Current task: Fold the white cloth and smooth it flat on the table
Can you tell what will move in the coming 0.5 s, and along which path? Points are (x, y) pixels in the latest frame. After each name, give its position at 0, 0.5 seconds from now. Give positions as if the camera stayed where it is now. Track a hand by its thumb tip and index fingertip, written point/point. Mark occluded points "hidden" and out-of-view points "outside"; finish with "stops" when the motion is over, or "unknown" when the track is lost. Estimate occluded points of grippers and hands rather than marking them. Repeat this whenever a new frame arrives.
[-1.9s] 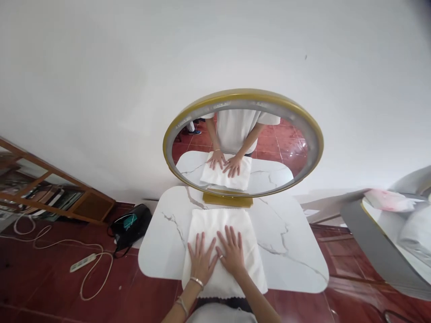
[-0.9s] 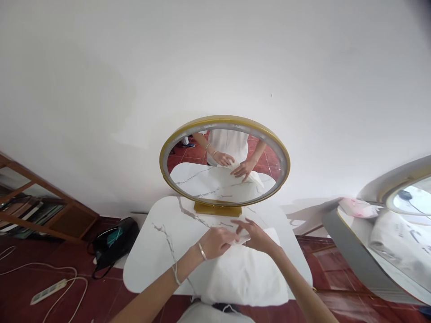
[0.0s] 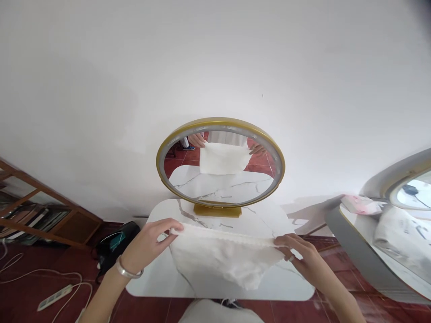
white cloth: (226, 256) (214, 230)
left hand: (177, 231)/(183, 234) (164, 219)/(166, 216)
right hand: (285, 248)/(273, 244) (253, 204)/(253, 201)

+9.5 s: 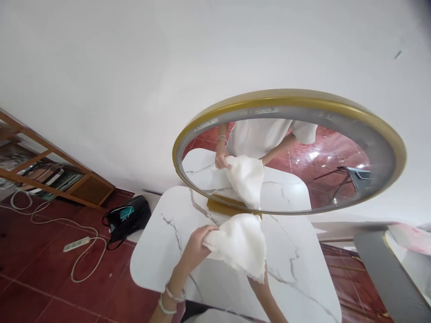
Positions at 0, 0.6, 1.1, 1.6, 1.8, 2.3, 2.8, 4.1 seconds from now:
white cloth: (241, 244) (239, 277) (211, 297) (212, 300) (230, 313) (256, 309) outside (275, 250)
left hand: (214, 244)/(219, 231) (202, 259)/(205, 253) (189, 270)/(185, 272) (180, 264)/(189, 273) (186, 270)/(188, 278) (199, 270)/(193, 275) (247, 282)/(240, 280) (270, 214)/(261, 203)
right hand: (249, 247)/(253, 235) (289, 286)/(274, 270) (276, 302)/(258, 287) (274, 309)/(263, 302) (277, 313)/(279, 313) outside outside (282, 218)/(284, 209)

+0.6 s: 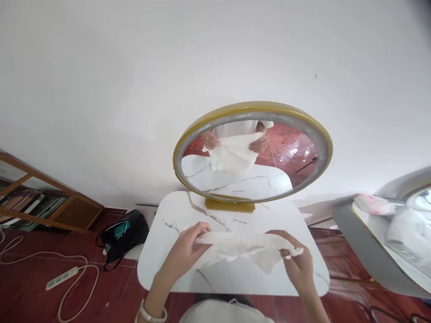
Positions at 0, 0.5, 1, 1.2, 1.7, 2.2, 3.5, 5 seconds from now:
white cloth: (241, 249) (221, 271) (222, 277) (238, 283) (259, 274) (314, 293) (271, 235) (282, 233)
left hand: (209, 241)/(211, 238) (199, 252)/(196, 255) (190, 253)/(199, 258) (195, 259)/(198, 266) (207, 257)/(203, 263) (248, 249)/(242, 252) (262, 205)/(253, 197) (278, 209)/(277, 199)
right hand: (279, 244)/(267, 238) (273, 264)/(258, 257) (273, 271)/(264, 269) (274, 271)/(277, 273) (309, 270)/(310, 272) (397, 291)/(386, 285) (273, 207)/(274, 199) (284, 213)/(282, 203)

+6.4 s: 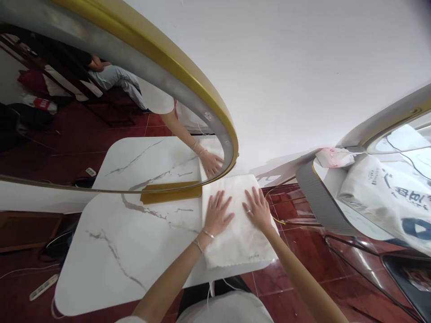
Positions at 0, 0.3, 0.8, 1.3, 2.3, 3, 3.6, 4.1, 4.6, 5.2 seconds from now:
white cloth: (237, 224) (238, 246) (218, 244) (196, 234) (123, 226) (109, 276) (222, 246) (150, 255) (187, 251) (184, 265)
left hand: (233, 213)/(233, 197) (236, 243)/(236, 223) (193, 213)/(191, 209) (186, 207)/(180, 194) (123, 201)/(118, 192) (93, 292)/(67, 287) (218, 241)/(216, 221) (139, 235)/(134, 222) (175, 230)/(168, 216) (164, 227)/(173, 219)
right hand: (245, 204)/(246, 191) (249, 232)/(253, 217) (227, 225)/(230, 210) (202, 212)/(204, 198) (129, 207)/(133, 193) (101, 290)/(96, 273) (228, 244)/(231, 229) (151, 234)/(149, 219) (192, 230)/(191, 216) (190, 226)/(191, 214)

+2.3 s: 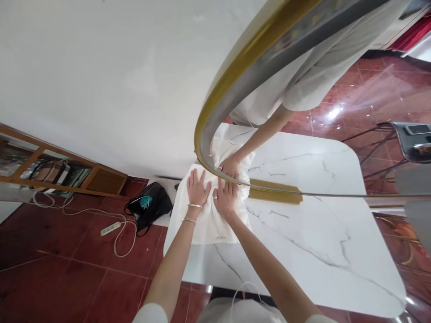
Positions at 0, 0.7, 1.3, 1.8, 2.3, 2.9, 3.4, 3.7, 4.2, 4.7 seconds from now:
white cloth: (210, 206) (206, 252) (325, 265) (241, 245) (283, 256) (292, 272) (325, 320) outside outside hidden
left hand: (210, 183)/(205, 171) (191, 261)/(181, 251) (320, 258)/(321, 236) (229, 221)/(223, 207) (266, 228)/(259, 212) (270, 225)/(277, 219) (303, 274)/(299, 274) (313, 318)/(295, 303) (247, 300)/(239, 284) (153, 75)/(138, 49)
right hand: (216, 189)/(220, 177) (200, 262)/(195, 244) (330, 264)/(331, 249) (241, 224)/(239, 209) (285, 234)/(285, 219) (295, 232)/(295, 219) (318, 282)/(317, 277) (390, 311)/(391, 306) outside unknown

